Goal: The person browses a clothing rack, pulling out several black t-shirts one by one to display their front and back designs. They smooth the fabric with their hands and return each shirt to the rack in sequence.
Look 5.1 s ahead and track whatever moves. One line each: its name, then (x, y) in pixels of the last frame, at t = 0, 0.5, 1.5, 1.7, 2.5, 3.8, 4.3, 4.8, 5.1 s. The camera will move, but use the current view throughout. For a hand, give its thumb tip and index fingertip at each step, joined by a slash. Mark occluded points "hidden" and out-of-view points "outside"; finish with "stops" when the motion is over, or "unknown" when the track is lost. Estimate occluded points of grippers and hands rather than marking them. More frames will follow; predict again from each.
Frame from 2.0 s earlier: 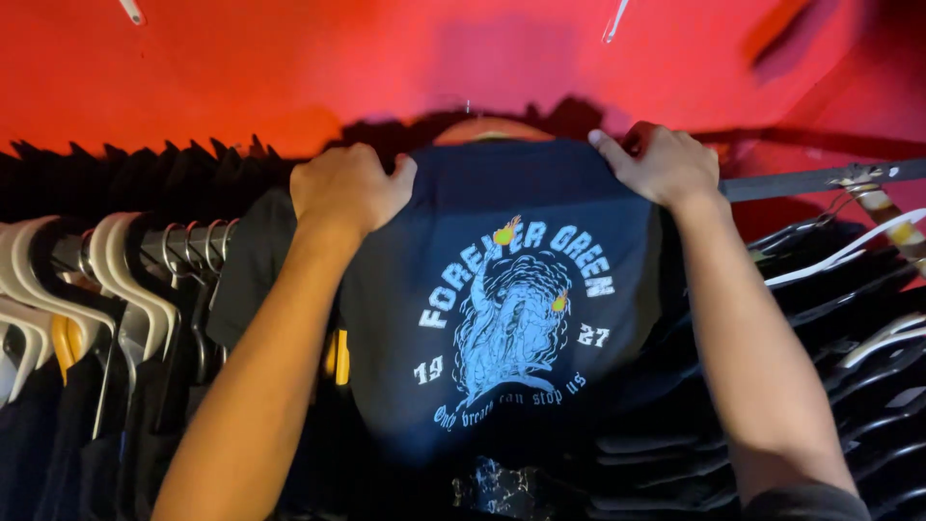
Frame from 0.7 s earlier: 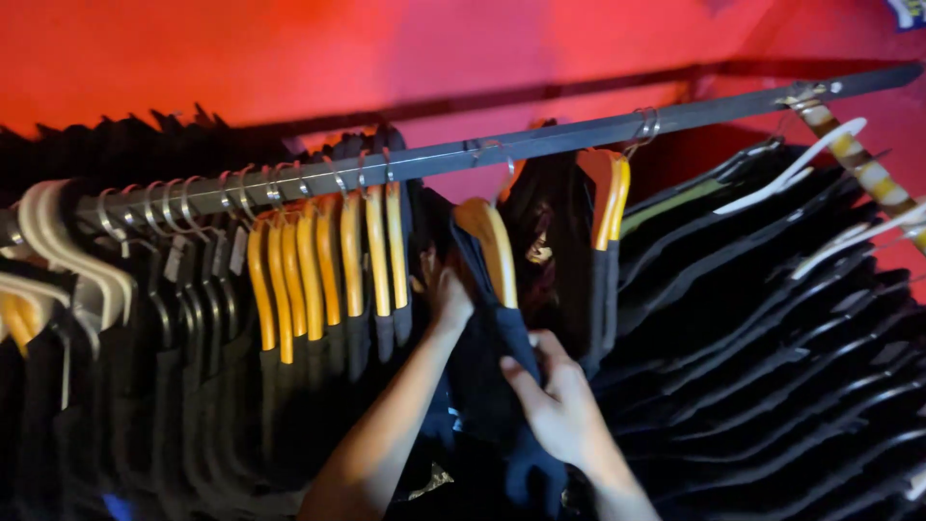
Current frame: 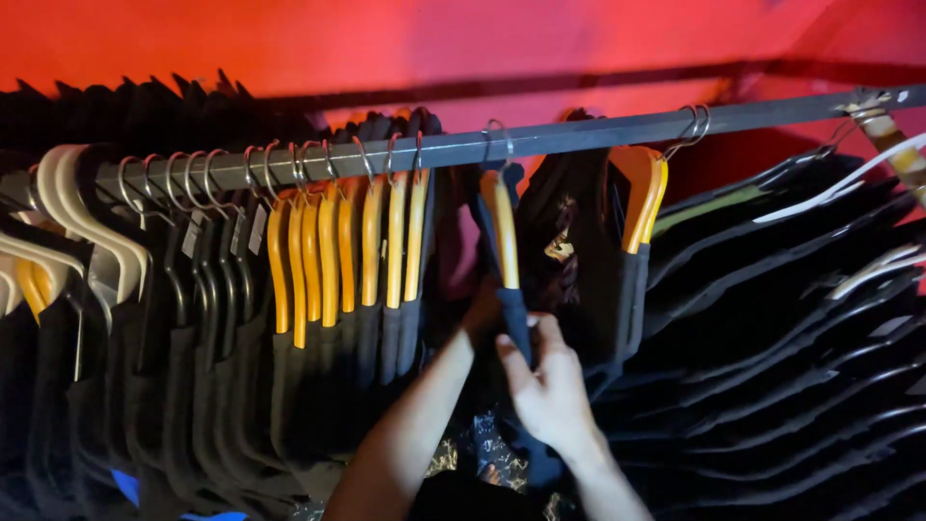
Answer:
black Forever Green t-shirt on wooden hanger: (512, 326) (468, 313) (438, 284) (440, 276) (426, 290) (447, 223) stops
black AC/DC t-shirt on wooden hanger: (586, 260) (586, 260) (586, 260) (586, 260) (592, 269) (600, 351) (583, 349) (587, 381) (552, 364)
left hand: (498, 283)/(503, 274) (441, 263)/(460, 267) (370, 153)/(374, 129) (365, 156)/(370, 127) (378, 167)/(369, 128) (520, 240)/(528, 161) (513, 252)/(507, 216) (473, 343)/(447, 301) (443, 268)/(416, 241)
right hand: (507, 339)/(513, 333) (459, 325)/(470, 316) (402, 360)/(423, 287) (420, 344)/(433, 286) (618, 273)/(639, 254) (766, 334)/(796, 306) (748, 297)/(784, 263) (746, 303)/(782, 264) (692, 224)/(717, 204)

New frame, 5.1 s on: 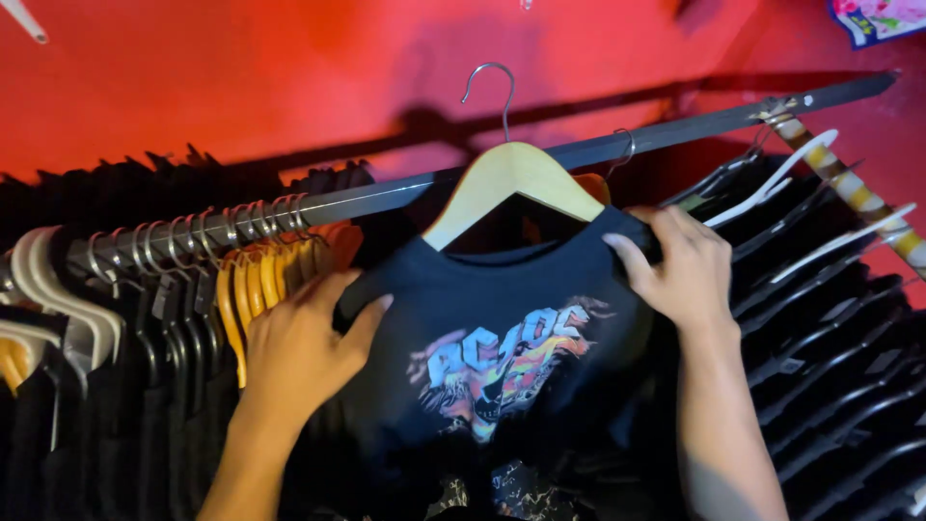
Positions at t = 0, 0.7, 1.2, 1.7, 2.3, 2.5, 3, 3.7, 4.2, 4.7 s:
black AC/DC t-shirt on wooden hanger: (503, 384) (471, 360) (460, 269) (462, 255) (468, 278) (478, 292) (490, 318) (471, 317) (465, 318) (465, 325)
left hand: (381, 303)/(357, 281) (339, 285)/(319, 259) (318, 123)/(290, 102) (296, 165)/(289, 149) (337, 306)/(322, 299) (298, 318)/(295, 291) (288, 421)/(300, 375) outside/(308, 507) (329, 486)/(319, 464) (278, 460)/(274, 503)
right hand: (610, 238)/(631, 217) (611, 243)/(643, 198) (587, 95)/(600, 66) (626, 133)/(623, 136) (566, 276)/(566, 281) (646, 310)/(642, 300) (699, 318)/(700, 300) (676, 346)/(670, 343) (630, 344)/(619, 340) (622, 329)/(611, 333)

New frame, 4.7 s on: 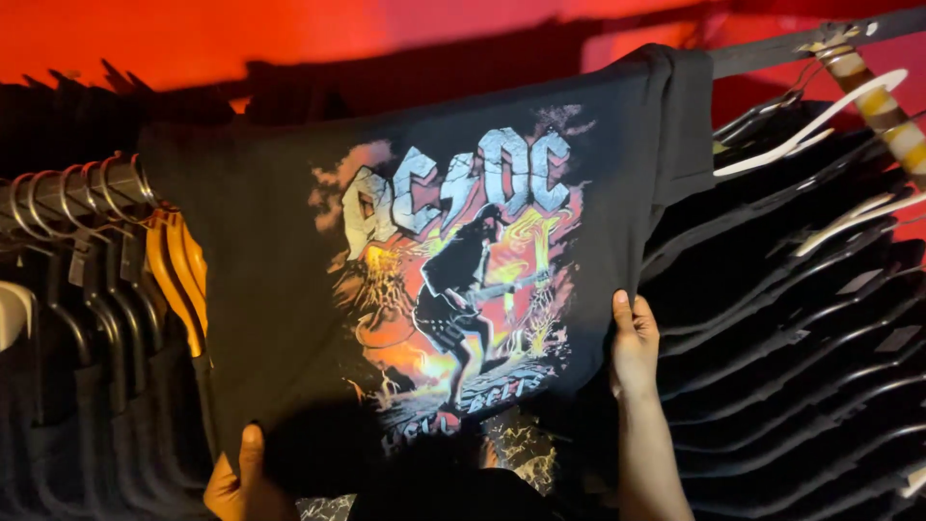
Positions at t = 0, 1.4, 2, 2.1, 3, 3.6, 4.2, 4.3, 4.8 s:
black AC/DC t-shirt on wooden hanger: (451, 289) (453, 268) (458, 270) (456, 270) (443, 270) (445, 267) (448, 260) (449, 253) (463, 252)
left hand: (252, 429)/(250, 471) (421, 218)/(411, 165) (428, 296)/(423, 242) (426, 332)/(421, 271) (403, 350)/(408, 292) (382, 337)/(405, 294) (397, 343)/(410, 289) (428, 336)/(425, 278) (442, 230)/(432, 183)
right hand: (622, 296)/(609, 299) (512, 223)/(532, 175) (561, 284)/(584, 246) (574, 289)/(592, 254) (448, 316)/(467, 266) (450, 346)/(447, 352) (465, 337)/(463, 337) (468, 317)/(459, 315) (501, 224)/(511, 175)

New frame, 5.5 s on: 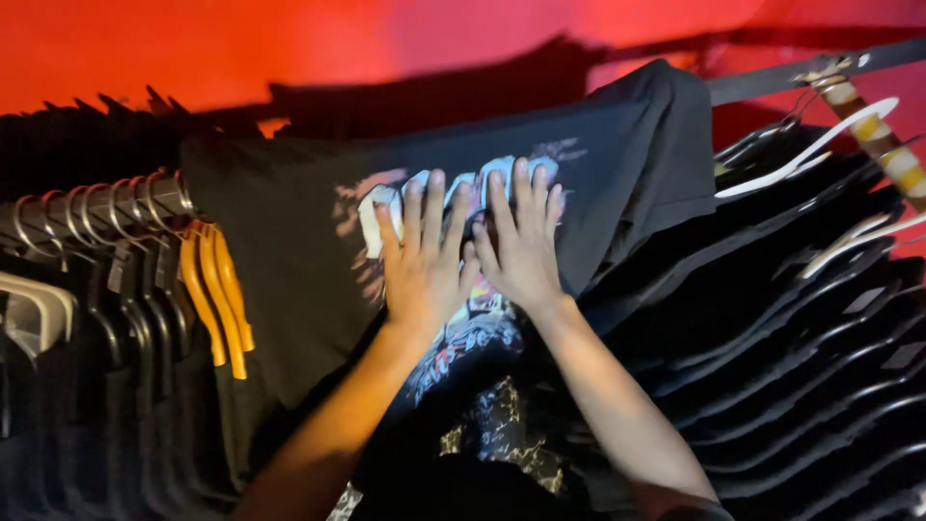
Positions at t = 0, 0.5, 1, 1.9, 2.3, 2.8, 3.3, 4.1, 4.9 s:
black AC/DC t-shirt on wooden hanger: (463, 268) (464, 274) (455, 273) (459, 282) (455, 280) (460, 281) (438, 277) (452, 272) (436, 285)
left hand: (469, 245)/(468, 192) (451, 306)/(458, 249) (441, 374)/(447, 332) (457, 404)/(448, 362) (455, 400)/(445, 359) (450, 397)/(440, 359) (473, 306)/(474, 283) (427, 272)/(440, 218) (362, 308)/(366, 255)
right hand: (477, 228)/(495, 179) (484, 293)/(489, 251) (486, 356)/(484, 309) (534, 307)/(522, 305) (487, 322)/(479, 326) (507, 314)/(501, 320) (486, 238)/(500, 203) (504, 247)/(518, 202) (437, 316)/(436, 295)

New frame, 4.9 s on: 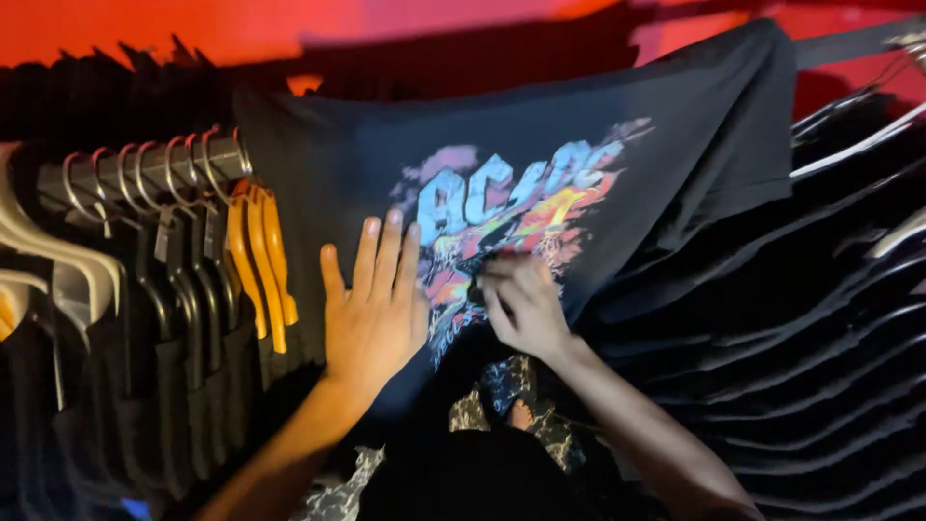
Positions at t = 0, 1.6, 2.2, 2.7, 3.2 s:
black AC/DC t-shirt on wooden hanger: (485, 260) (501, 243) (515, 234) (571, 296) (629, 361)
left hand: (413, 284)/(420, 228) (413, 97)/(395, 59) (412, 65)/(362, 97) (518, 156)/(478, 143) (596, 221)/(579, 170)
right hand: (479, 292)/(479, 271) outside (694, 39)/(702, 30) (820, 148)/(817, 114) unknown

